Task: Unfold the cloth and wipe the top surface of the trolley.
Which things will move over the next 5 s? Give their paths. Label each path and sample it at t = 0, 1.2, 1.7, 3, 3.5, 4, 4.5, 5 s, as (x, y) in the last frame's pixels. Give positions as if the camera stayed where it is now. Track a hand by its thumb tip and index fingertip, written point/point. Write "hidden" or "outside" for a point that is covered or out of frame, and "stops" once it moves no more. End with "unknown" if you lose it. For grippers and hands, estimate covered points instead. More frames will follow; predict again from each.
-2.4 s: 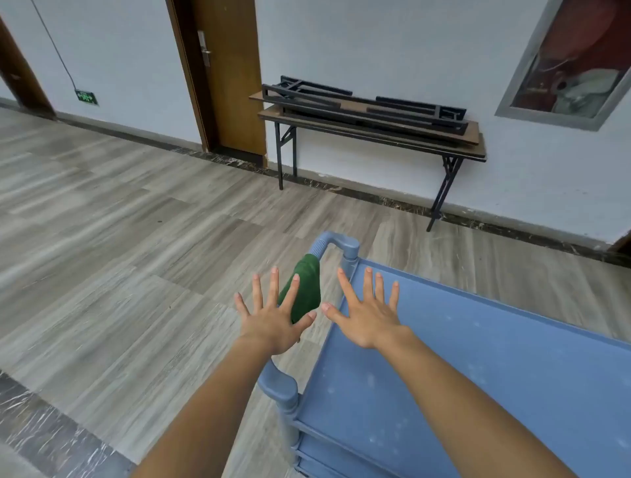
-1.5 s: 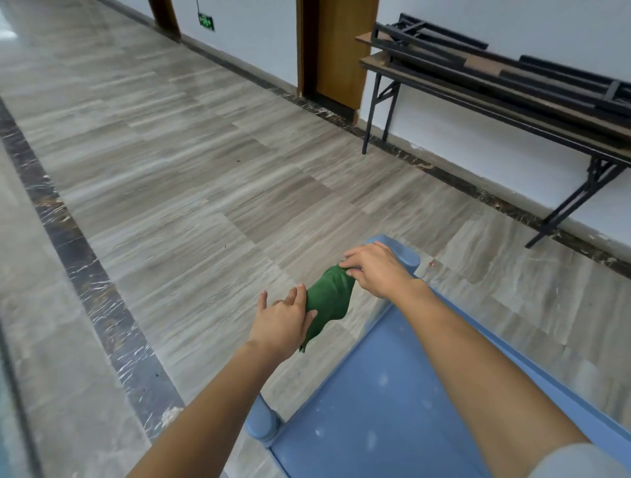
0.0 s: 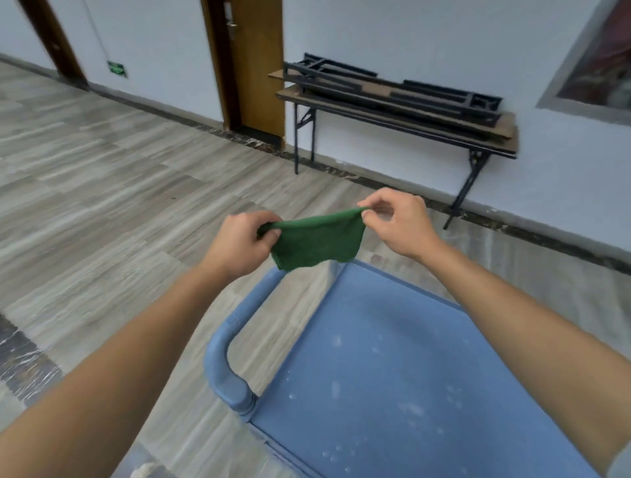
green cloth: (317, 239) outside outside outside outside outside outside outside
left hand: (273, 230)/(282, 225) outside outside (585, 448)/(568, 412) (573, 405)/(560, 372) (571, 404)/(555, 369) (544, 355)/(536, 331) (523, 344)/(520, 322)
right hand: (365, 214)/(361, 210) outside outside outside outside (592, 402)/(610, 383) (590, 392)/(606, 374) (590, 422)/(607, 401)

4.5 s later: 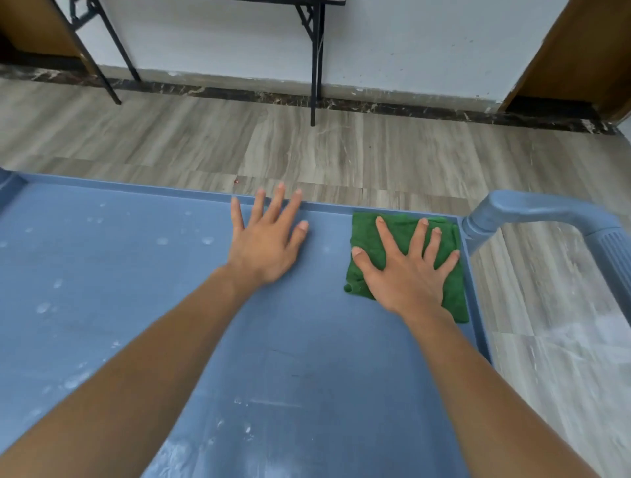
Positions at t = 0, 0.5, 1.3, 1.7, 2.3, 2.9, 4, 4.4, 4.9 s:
green cloth: (406, 264) (401, 294) (377, 452) (341, 258) (285, 367) outside (266, 251) (230, 362) outside
left hand: (300, 222)/(296, 193) (286, 217)/(288, 189) (286, 218)/(289, 194) (280, 217)/(287, 191) (278, 212)/(285, 191) (278, 211)/(286, 192) (226, 209)/(237, 187) (220, 209)/(235, 188) (221, 203)/(233, 187)
right hand: (358, 249)/(384, 218) (351, 290)/(376, 252) (315, 436)/(348, 381) (296, 242)/(321, 214) (229, 367)/(263, 319) outside/(221, 444) (222, 247)/(240, 218) (184, 371)/(209, 325) outside/(204, 460)

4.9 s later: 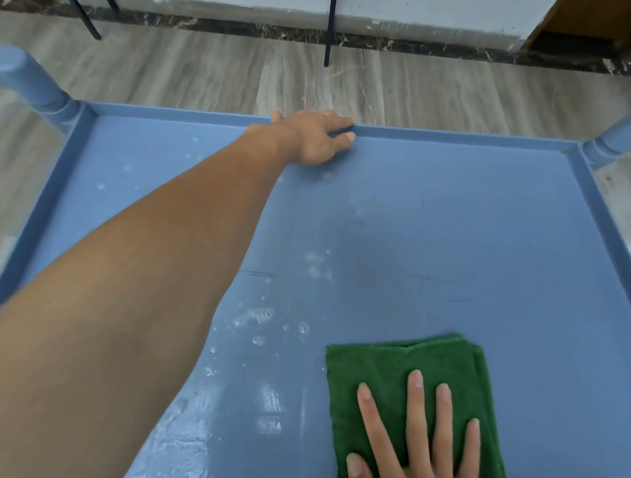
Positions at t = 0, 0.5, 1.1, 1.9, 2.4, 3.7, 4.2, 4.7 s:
green cloth: (411, 414) (387, 284) (373, 177) (364, 402) (349, 323) (323, 232) (313, 412) (292, 295)
left hand: (349, 135)/(346, 118) (325, 126)/(322, 113) (330, 132)/(326, 113) (322, 128)/(324, 112) (318, 119)/(315, 108) (276, 131)/(284, 114) (274, 134)/(283, 115) (252, 136)/(282, 115)
right hand: (360, 437)/(377, 387) (338, 279)/(349, 238) (326, 164)/(337, 137) (299, 440)/(331, 381) (291, 320)/(307, 274) (270, 238)/(285, 199) (248, 442)/(278, 395) (232, 296)/(250, 249)

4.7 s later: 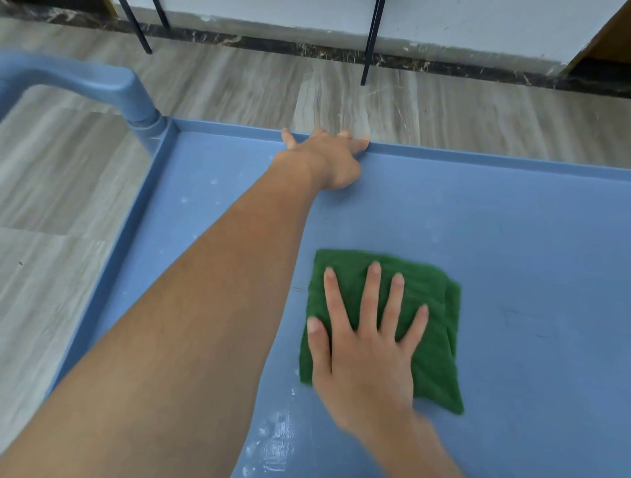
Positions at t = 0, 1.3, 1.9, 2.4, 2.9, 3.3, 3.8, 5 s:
green cloth: (383, 325) (326, 362) (316, 443) (307, 267) (312, 190) (297, 230) (262, 445) (261, 183)
left hand: (337, 159)/(364, 139) (291, 155)/(309, 125) (273, 134)/(274, 131) (276, 129)/(278, 128) (257, 134)/(266, 124) (254, 144)/(261, 120) (249, 143)/(258, 120) (222, 128)/(234, 119)
right hand: (319, 322)/(336, 274) (262, 377)/(282, 322) (260, 457)/(277, 393) (258, 257)/(272, 217) (264, 171)/(278, 144) (249, 226)/(266, 190) (201, 461)/(233, 402) (209, 170)/(229, 143)

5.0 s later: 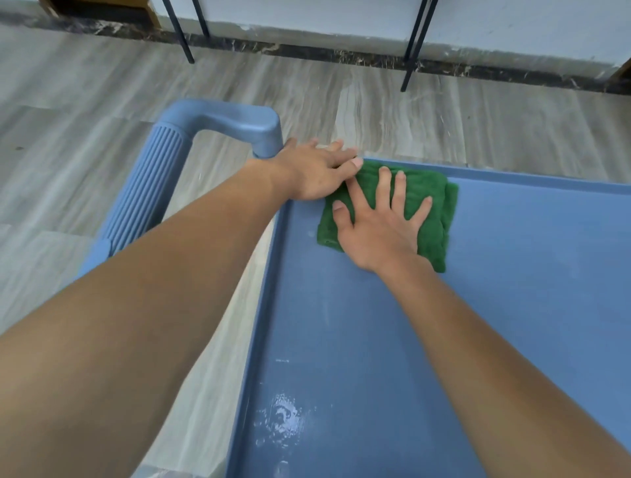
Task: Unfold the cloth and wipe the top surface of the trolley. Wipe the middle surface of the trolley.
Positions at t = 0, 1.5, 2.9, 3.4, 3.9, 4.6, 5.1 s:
green cloth: (389, 215) (341, 285) outside outside outside outside outside
left hand: (358, 161)/(355, 148) (353, 144)/(330, 151) (354, 281)/(343, 237) outside/(217, 437) outside outside outside
right hand: (341, 202)/(352, 172) (286, 284)/(299, 242) outside outside outside outside outside

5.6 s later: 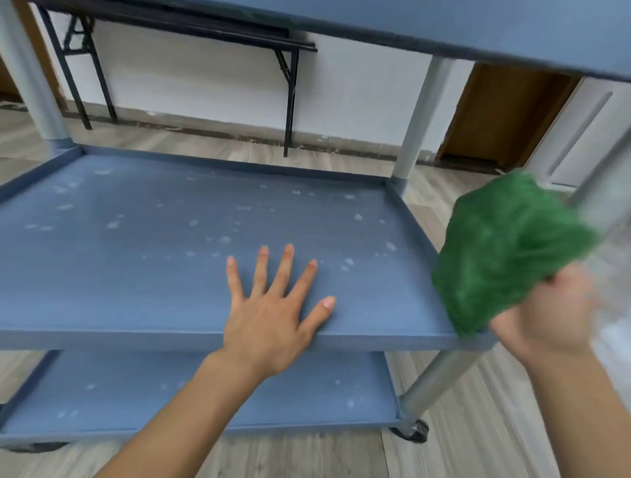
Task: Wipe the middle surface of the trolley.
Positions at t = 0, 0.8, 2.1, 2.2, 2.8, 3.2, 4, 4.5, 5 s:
green cloth: (503, 248) (395, 286) (356, 194) (356, 192) (356, 193) (365, 207) (360, 205) (358, 212) (391, 290)
left hand: (327, 302)/(312, 256) (340, 291)/(321, 253) (340, 298)/(314, 283) (339, 293)/(313, 283) (342, 285)/(316, 258) (342, 286)/(316, 255) (343, 280)/(316, 264) (340, 276)/(312, 263) (337, 273)/(309, 233)
right hand: (502, 245)/(475, 229) (365, 288)/(369, 260) (330, 187)/(339, 178) (330, 185)/(339, 176) (332, 191)/(341, 180) (341, 234)/(347, 212) (359, 176)/(355, 176) (333, 198)/(340, 189) (350, 297)/(351, 258)

